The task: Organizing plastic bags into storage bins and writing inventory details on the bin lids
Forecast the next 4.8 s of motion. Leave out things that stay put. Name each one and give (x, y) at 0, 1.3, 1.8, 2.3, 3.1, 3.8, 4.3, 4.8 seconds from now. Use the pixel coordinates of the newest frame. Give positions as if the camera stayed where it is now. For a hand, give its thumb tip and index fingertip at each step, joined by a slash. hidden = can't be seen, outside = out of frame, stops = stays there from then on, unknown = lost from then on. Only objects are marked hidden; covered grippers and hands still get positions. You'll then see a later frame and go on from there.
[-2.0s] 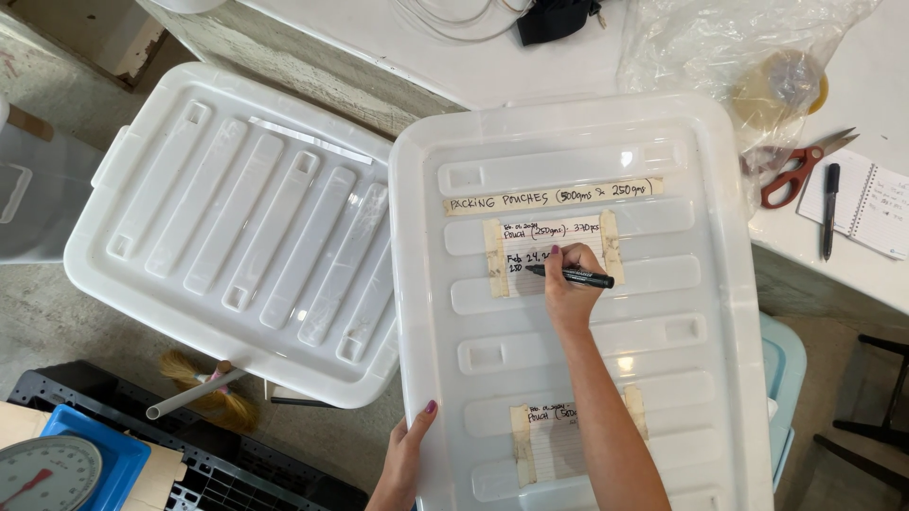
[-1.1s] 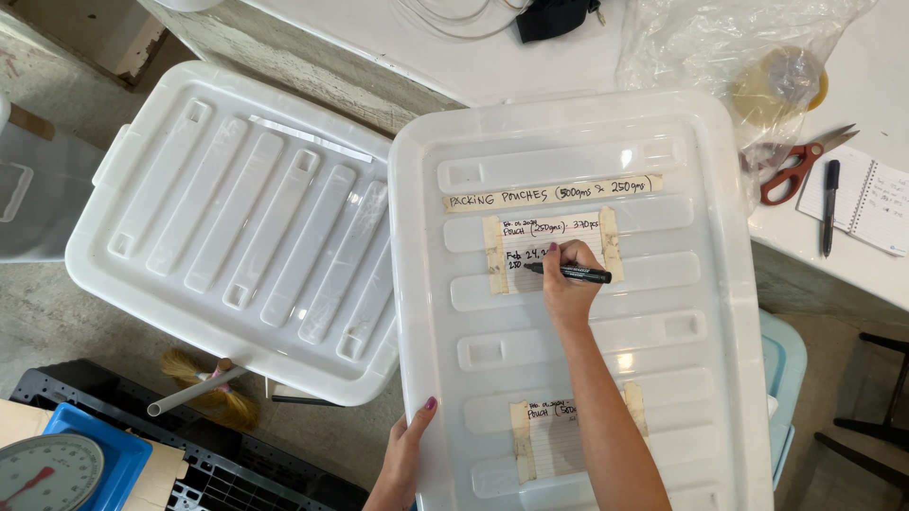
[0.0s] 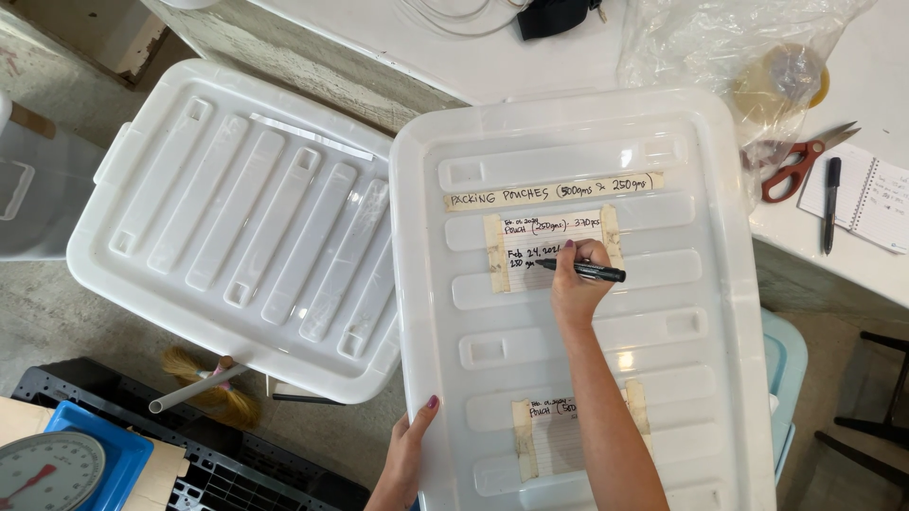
black marker pen: (582, 268) (603, 268) (603, 265) (604, 263) (596, 261) (598, 265) stops
right hand: (572, 243)/(575, 267) (592, 239)/(592, 262) (582, 231)/(591, 262) (586, 231)/(591, 260) (575, 232)/(583, 260) (585, 237)/(591, 265) (596, 238)/(599, 265) (593, 237)/(597, 265)

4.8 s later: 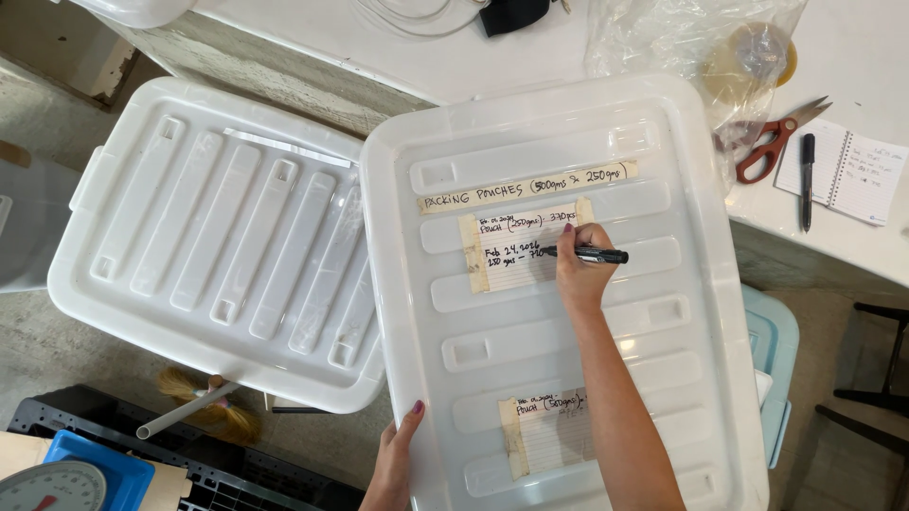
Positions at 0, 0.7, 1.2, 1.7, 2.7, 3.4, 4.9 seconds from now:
black marker pen: (585, 254) (599, 249) (597, 252) (601, 256) (541, 272) (541, 273) (565, 268)
right hand: (573, 226)/(578, 254) (583, 222)/(586, 249) (578, 227)/(583, 252) (590, 229)/(594, 256) (519, 243)/(528, 271) (522, 246)/(533, 275) (547, 242)/(554, 269)

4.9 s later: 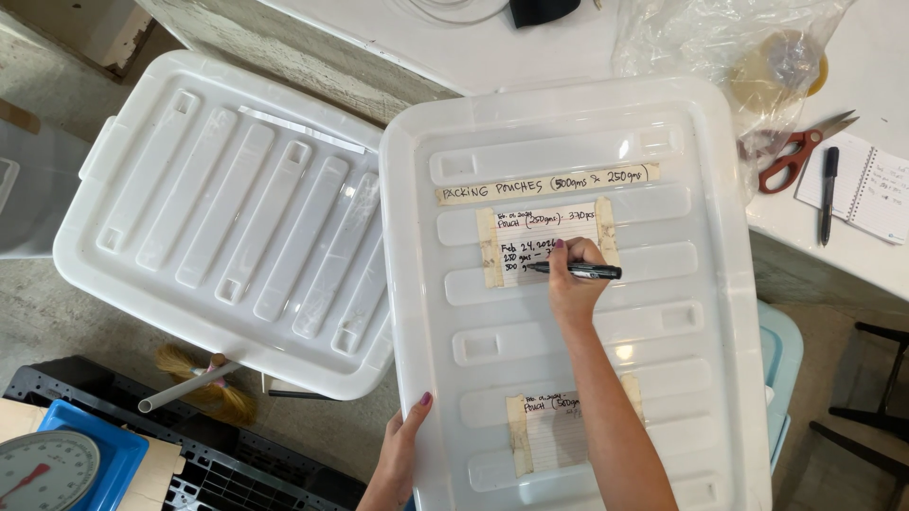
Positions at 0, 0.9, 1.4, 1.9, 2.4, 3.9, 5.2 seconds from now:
black marker pen: (577, 270) (580, 269) (587, 271) (602, 282) (609, 282) (604, 267) (615, 269)
right hand: (560, 243)/(566, 270) (567, 241)/(574, 270) (578, 242)/(581, 268) (597, 250)/(595, 272) (602, 249)/(601, 275) (588, 233)/(593, 263) (604, 239)/(604, 266)

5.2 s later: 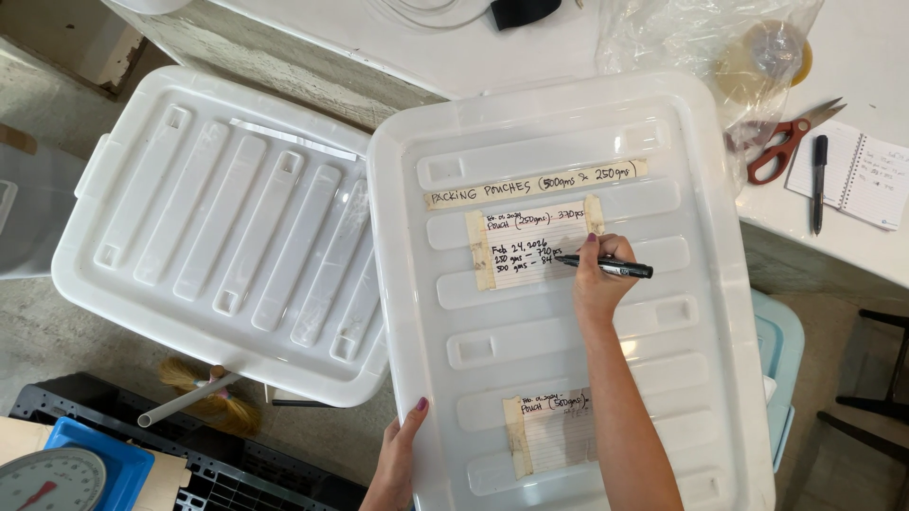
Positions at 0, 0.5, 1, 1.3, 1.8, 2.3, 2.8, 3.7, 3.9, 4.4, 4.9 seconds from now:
black marker pen: (605, 265) (615, 267) (610, 265) (610, 264) (615, 265) (566, 282) (547, 284) (542, 282) (547, 281) stops
right hand: (593, 236)/(595, 263) (604, 238)/(602, 263) (598, 237)/(601, 264) (602, 238)/(604, 264) (607, 240)/(607, 263) (547, 250)/(553, 275) (526, 256)/(534, 282) (521, 255)/(530, 281) (526, 254)/(535, 281) (528, 254)/(536, 280) (534, 253)/(542, 282)

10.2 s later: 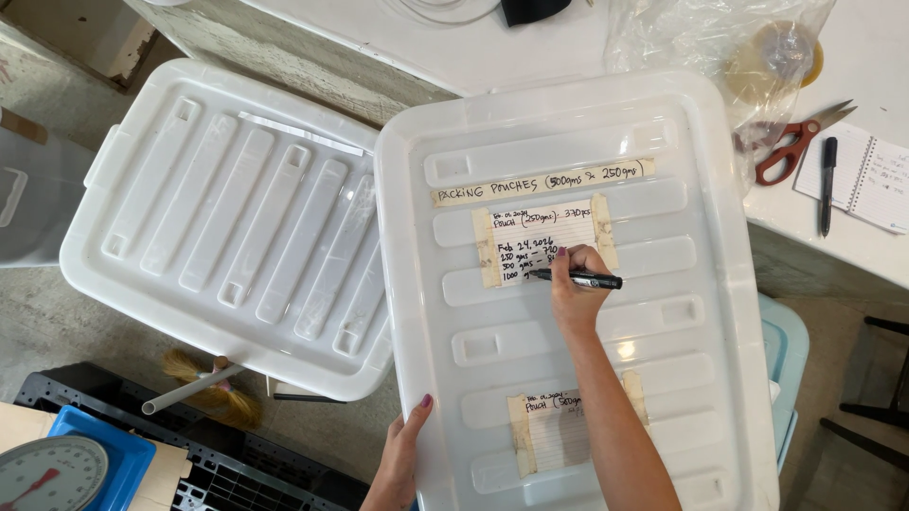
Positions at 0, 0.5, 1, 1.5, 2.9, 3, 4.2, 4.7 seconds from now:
black marker pen: (578, 278) (583, 278) (573, 280) (570, 279) (579, 282) (577, 282) (584, 282) (597, 278)
right hand: (563, 252)/(569, 277) (568, 251)/(573, 277) (554, 252)/(561, 278) (552, 253)/(560, 279) (557, 252)/(566, 281) (555, 252)/(565, 281) (572, 253)/(577, 280) (589, 246)/(590, 272)

